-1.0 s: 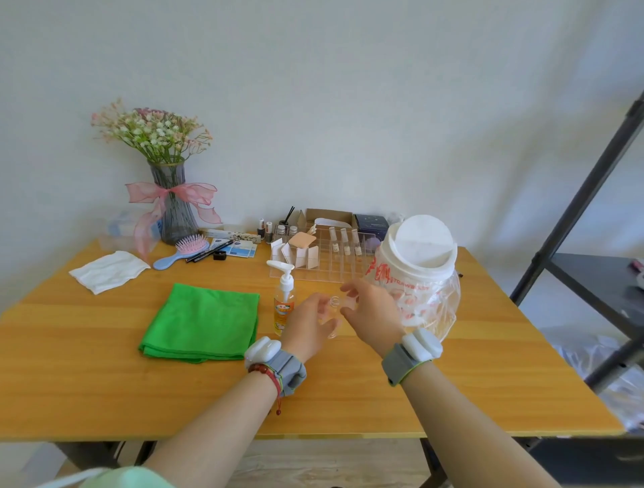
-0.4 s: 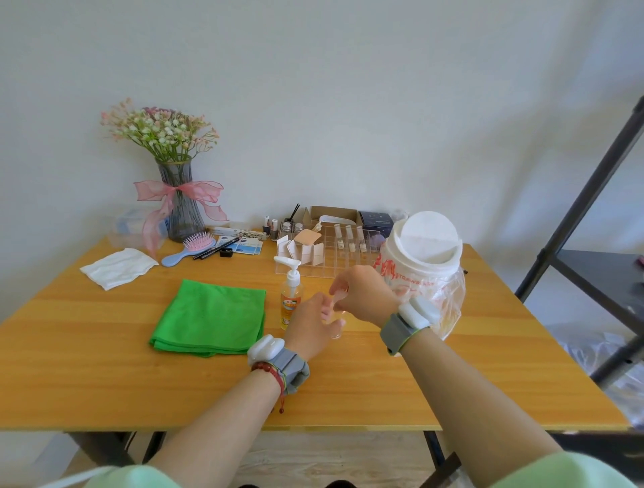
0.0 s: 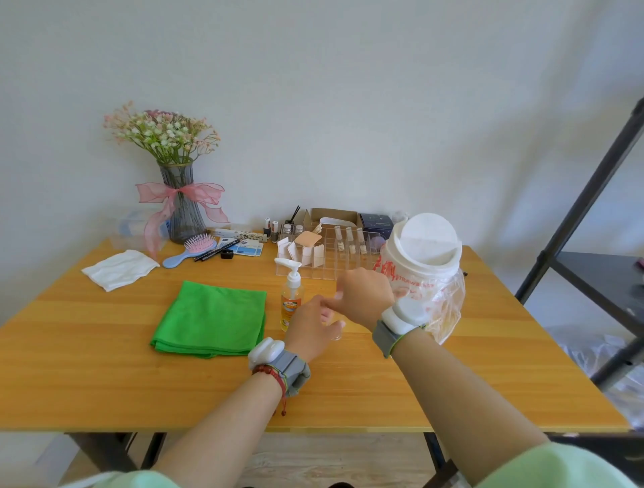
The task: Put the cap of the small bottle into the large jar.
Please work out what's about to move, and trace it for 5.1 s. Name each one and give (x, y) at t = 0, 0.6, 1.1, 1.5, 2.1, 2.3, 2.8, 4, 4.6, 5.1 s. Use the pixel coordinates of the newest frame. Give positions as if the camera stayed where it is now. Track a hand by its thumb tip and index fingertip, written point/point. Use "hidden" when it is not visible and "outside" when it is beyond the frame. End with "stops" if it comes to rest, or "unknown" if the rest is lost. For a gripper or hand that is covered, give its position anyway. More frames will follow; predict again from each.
small clear bottle cap: hidden hidden hidden (340, 299) (338, 301) (337, 301) (341, 300) (396, 229) (408, 242) (418, 253)
left hand: (342, 319)/(333, 303) (343, 319)/(334, 301) (341, 319)/(333, 302) (343, 319)/(331, 305) (344, 320)/(331, 305) (343, 319)/(330, 304) (342, 320)/(331, 310) (381, 265)/(385, 223) (397, 275)/(398, 233) (399, 279)/(406, 244)
right hand: (321, 294)/(344, 292) (323, 291)/(349, 299) (322, 288)/(339, 282) (339, 298)/(329, 292) (336, 300)/(336, 291) (333, 297)/(344, 301) (333, 298)/(345, 300) (398, 231)/(397, 215) (408, 244)/(405, 229) (414, 251)/(413, 242)

